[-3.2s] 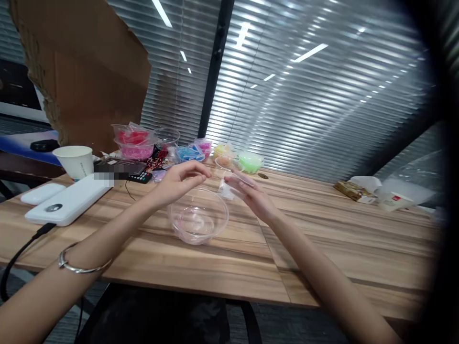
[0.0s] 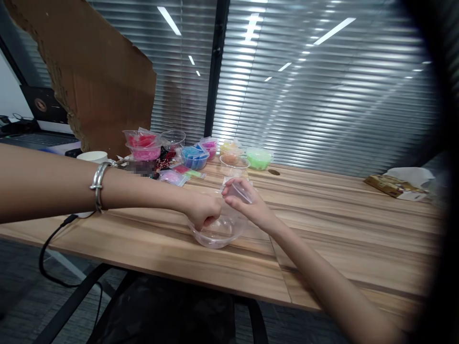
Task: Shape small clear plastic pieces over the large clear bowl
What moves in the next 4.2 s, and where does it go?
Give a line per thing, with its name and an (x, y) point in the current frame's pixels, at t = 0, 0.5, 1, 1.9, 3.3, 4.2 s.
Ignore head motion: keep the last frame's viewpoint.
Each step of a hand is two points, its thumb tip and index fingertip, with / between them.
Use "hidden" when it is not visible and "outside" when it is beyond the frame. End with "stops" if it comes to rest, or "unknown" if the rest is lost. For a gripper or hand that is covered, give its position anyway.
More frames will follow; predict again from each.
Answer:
small clear plastic bag: (238, 196) (235, 207) (234, 203) (223, 218) (221, 210) (218, 215)
large clear plastic bowl: (217, 226) (217, 228) (215, 228) (197, 223) stops
left hand: (198, 224)/(203, 227) (202, 227)/(204, 229) (203, 219)/(202, 223) (197, 227)/(195, 232) (203, 209)/(205, 210) (220, 198)/(225, 200)
right hand: (226, 199)/(227, 187) (221, 213)/(224, 206) (222, 203)/(213, 197) (221, 231)/(208, 194) (213, 214)/(215, 190) (212, 213)/(212, 193)

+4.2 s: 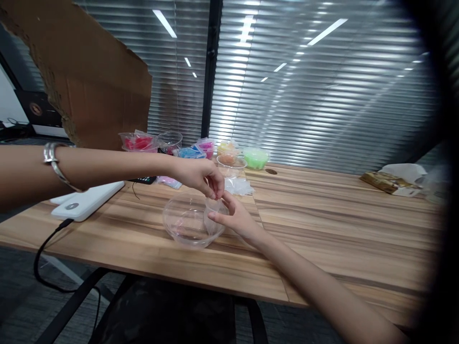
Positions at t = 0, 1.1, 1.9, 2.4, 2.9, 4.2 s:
left hand: (215, 198)/(221, 200) (216, 201)/(219, 201) (215, 201)/(219, 203) (214, 202)/(220, 204) (218, 203)/(233, 205) unknown

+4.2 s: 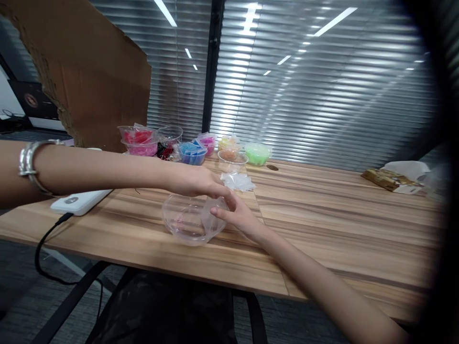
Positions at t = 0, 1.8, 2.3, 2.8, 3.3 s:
small clear plastic bag: (212, 217) (217, 204) stops

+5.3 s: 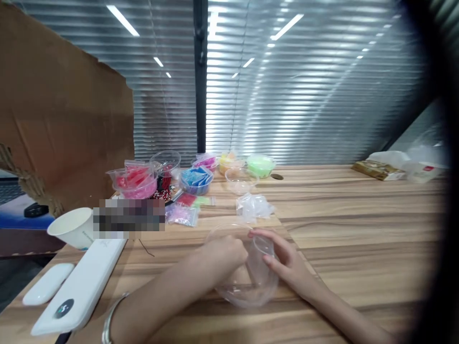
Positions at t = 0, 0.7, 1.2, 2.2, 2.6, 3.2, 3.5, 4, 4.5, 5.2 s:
small clear plastic bag: (263, 256) (244, 246) (247, 256) (251, 258) (252, 261) (252, 262) (253, 262) (252, 261) stops
right hand: (262, 254)/(253, 233) (242, 260)/(235, 219) (247, 267)/(237, 225) (247, 264)/(236, 228) stops

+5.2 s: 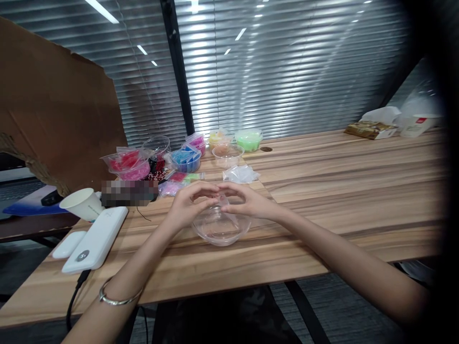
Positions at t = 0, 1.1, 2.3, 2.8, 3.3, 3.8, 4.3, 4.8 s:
small clear plastic bag: (225, 206) (227, 207) (220, 205) (211, 204) (208, 204) (206, 203) (215, 215) (212, 217)
left hand: (219, 201)/(219, 192) (219, 201)/(223, 197) (215, 197)/(216, 192) (209, 193)/(209, 186) (213, 196)/(209, 183) (215, 205)/(212, 184) (210, 207)/(211, 183) (210, 216)/(210, 176)
right hand: (222, 211)/(211, 188) (223, 209)/(213, 185) (226, 201)/(218, 186) (235, 212)/(219, 223) (219, 239)/(203, 231) (210, 236)/(215, 240) (222, 205)/(219, 211) (219, 196)/(217, 199)

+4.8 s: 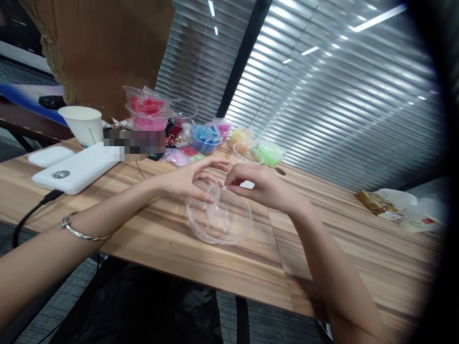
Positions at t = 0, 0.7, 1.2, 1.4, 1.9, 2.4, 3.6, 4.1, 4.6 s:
left hand: (212, 202)/(233, 163) (213, 207)/(235, 165) (214, 207)/(238, 166) (214, 208)/(238, 166) (214, 208)/(236, 167) (215, 209)/(238, 168) (215, 203)/(234, 164) (220, 199)/(238, 169) (219, 201)/(234, 180)
right hand: (232, 187)/(227, 189) (224, 190)/(221, 193) (224, 191)/(214, 193) (225, 191)/(215, 192) (222, 194)/(208, 190) (223, 195)/(206, 191) (226, 199)/(204, 184) (226, 195)/(207, 191) (224, 198)/(205, 190)

